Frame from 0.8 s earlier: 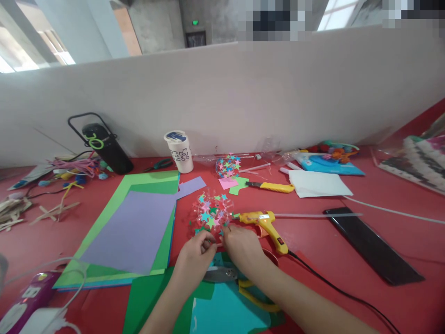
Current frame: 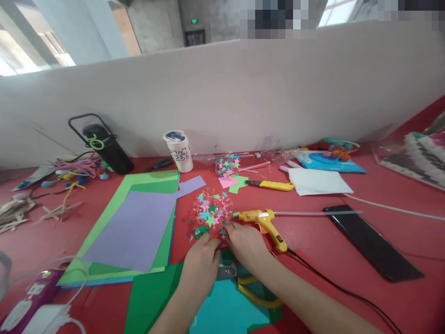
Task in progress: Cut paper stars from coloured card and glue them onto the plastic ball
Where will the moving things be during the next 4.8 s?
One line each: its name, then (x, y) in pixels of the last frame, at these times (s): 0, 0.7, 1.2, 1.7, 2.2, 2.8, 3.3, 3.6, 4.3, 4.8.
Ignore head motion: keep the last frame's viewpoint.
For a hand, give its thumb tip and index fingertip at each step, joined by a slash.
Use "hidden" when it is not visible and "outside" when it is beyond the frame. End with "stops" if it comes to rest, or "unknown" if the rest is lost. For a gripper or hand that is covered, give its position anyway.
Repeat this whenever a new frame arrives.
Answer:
yellow hot glue gun: (264, 221) (264, 221) (264, 221) (262, 219) (267, 213) (266, 234) (277, 227) (279, 237) (273, 239) (273, 239)
small blue paper star: hidden (224, 237) (227, 242) (230, 248) (236, 245) (250, 247) (251, 244) (224, 231) stops
left hand: (215, 249)/(223, 249) (219, 248)/(222, 251) (231, 245)/(234, 254) (233, 248)/(234, 259) (237, 243)/(237, 254) (249, 248)/(253, 255) (247, 245)/(246, 253) (227, 235)/(227, 244) (221, 234)/(222, 244) (222, 234)/(223, 243)
right hand: (226, 240)/(226, 231) (225, 238)/(226, 235) (234, 249)/(233, 254) (265, 222)/(269, 225) (269, 221)/(268, 221) (259, 248)/(252, 239) (262, 240)/(256, 241) (263, 245)/(263, 256) (260, 246)/(261, 261) (259, 245)/(248, 249)

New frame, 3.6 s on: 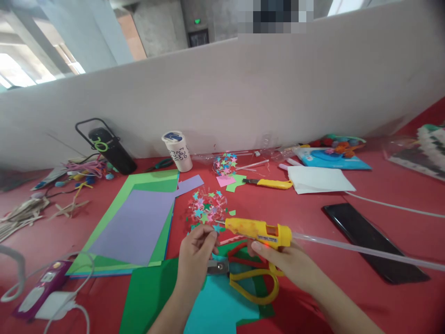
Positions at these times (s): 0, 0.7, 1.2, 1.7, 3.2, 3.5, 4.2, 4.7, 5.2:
yellow hot glue gun: (264, 234) (260, 236) (260, 236) (257, 240) (259, 215) stops
small blue paper star: (213, 227) (213, 227) (213, 226) (212, 228) (227, 249) (227, 233) (221, 226) (232, 226) (224, 231)
left hand: (217, 232)/(217, 240) (212, 230)/(213, 240) (213, 231)/(214, 240) (213, 235)/(215, 242) (224, 252)/(223, 257) (218, 248)/(224, 244) (213, 241)/(218, 223) (192, 242)/(198, 244) (190, 220)/(192, 212)
right hand: (250, 242)/(251, 252) (248, 243)/(249, 257) (247, 242)/(238, 245) (242, 245)/(235, 242) (230, 247)/(230, 254) (232, 229)/(232, 237) (224, 224)/(224, 228) (232, 224)/(235, 227) (225, 229)/(227, 229)

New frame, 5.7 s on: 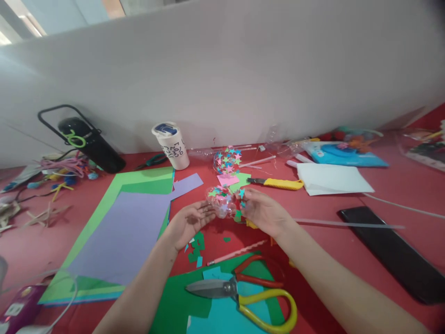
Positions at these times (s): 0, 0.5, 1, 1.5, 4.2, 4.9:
clear plastic ball decorated with paper stars: (224, 201) (249, 182) (254, 160) (259, 170) (258, 188) (252, 180)
small blue paper star: (242, 194) (282, 168) (314, 159) (286, 201) (272, 243) (259, 219)
left hand: (201, 214)/(211, 203) (235, 204)/(229, 185) (237, 194)/(218, 181) (233, 201)/(216, 180) (229, 204)/(208, 187) (230, 203)/(216, 182)
right hand: (244, 193)/(246, 193) (278, 169)/(283, 172) (317, 157)/(325, 161) (290, 200)/(300, 204) (283, 240)/(277, 238) (266, 219)/(264, 221)

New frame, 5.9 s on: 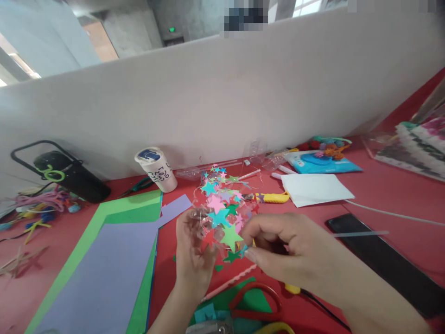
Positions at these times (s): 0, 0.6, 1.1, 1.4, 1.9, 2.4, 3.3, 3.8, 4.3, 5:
clear plastic ball decorated with paper stars: (222, 218) (222, 218) (220, 217) (220, 216) (213, 208) (203, 223) (203, 223) (205, 220) (206, 216) (197, 203)
small blue paper star: (245, 250) (244, 250) (240, 254) (238, 246) (221, 225) hidden hidden hidden hidden hidden
left hand: (217, 238)/(200, 215) (214, 237)/(200, 214) (214, 235)/(195, 213) (214, 232)/(194, 213) (212, 227)/(192, 209) (203, 237)/(178, 217) (202, 252)/(187, 221) (203, 232)/(191, 215) (204, 236)/(201, 227) (186, 227)/(154, 212)
right hand: (250, 253)/(257, 263) (250, 253)/(256, 263) (246, 253)/(240, 264) (259, 239)/(242, 241) (251, 218)/(251, 232) (218, 216)/(218, 205) (210, 213)/(211, 207) unknown

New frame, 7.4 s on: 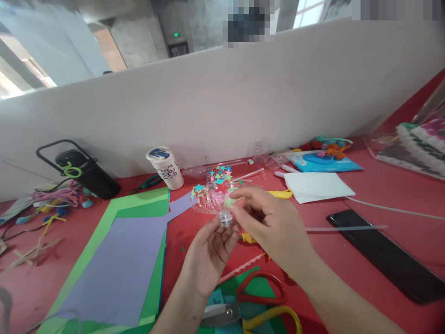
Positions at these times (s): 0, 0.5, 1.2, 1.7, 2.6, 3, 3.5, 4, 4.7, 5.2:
clear plastic ball decorated with paper stars: (218, 199) (217, 200) (216, 197) (215, 196) (221, 199) (222, 201) (222, 201) (216, 203) (203, 208) (201, 205)
left hand: (219, 219)/(224, 217) (221, 220)/(227, 220) (219, 215)/(224, 215) (217, 216)/(222, 217) (223, 219)/(230, 221) (222, 218)/(233, 222) (224, 220)/(234, 223) (221, 223)/(221, 220) (202, 222)/(195, 227) (201, 219)/(194, 226)
right hand: (234, 206)/(230, 204) (237, 203)/(235, 204) (228, 214)/(223, 215) (227, 213)/(223, 213) (235, 204)/(233, 208) (238, 206)/(235, 208) (238, 205)/(235, 207) (237, 217)/(234, 223) (233, 229)/(232, 236) (231, 230)/(231, 236)

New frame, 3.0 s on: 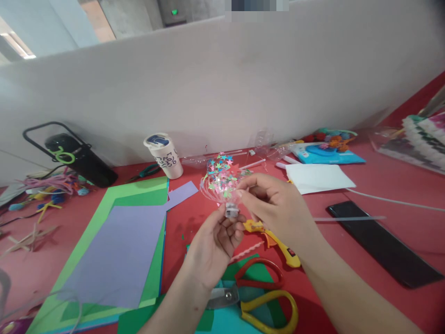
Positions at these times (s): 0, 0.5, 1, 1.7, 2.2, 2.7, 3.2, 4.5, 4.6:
clear plastic ball decorated with paper stars: (225, 188) (225, 188) (219, 190) (205, 195) (203, 193) (212, 187) (218, 191) (205, 213) (206, 212)
left hand: (224, 206)/(235, 210) (225, 209)/(236, 211) (224, 210)/(223, 208) (204, 210)/(196, 215) (203, 206)/(195, 213) (216, 206)/(221, 207) (219, 213)/(217, 217) (196, 229)/(193, 221) (196, 232)/(194, 220)
right hand: (242, 193)/(239, 195) (242, 193)/(239, 194) (242, 204)/(239, 210) (239, 215)/(238, 223) (237, 216)/(237, 222) (240, 207)/(234, 205) (246, 207)/(242, 208) unknown

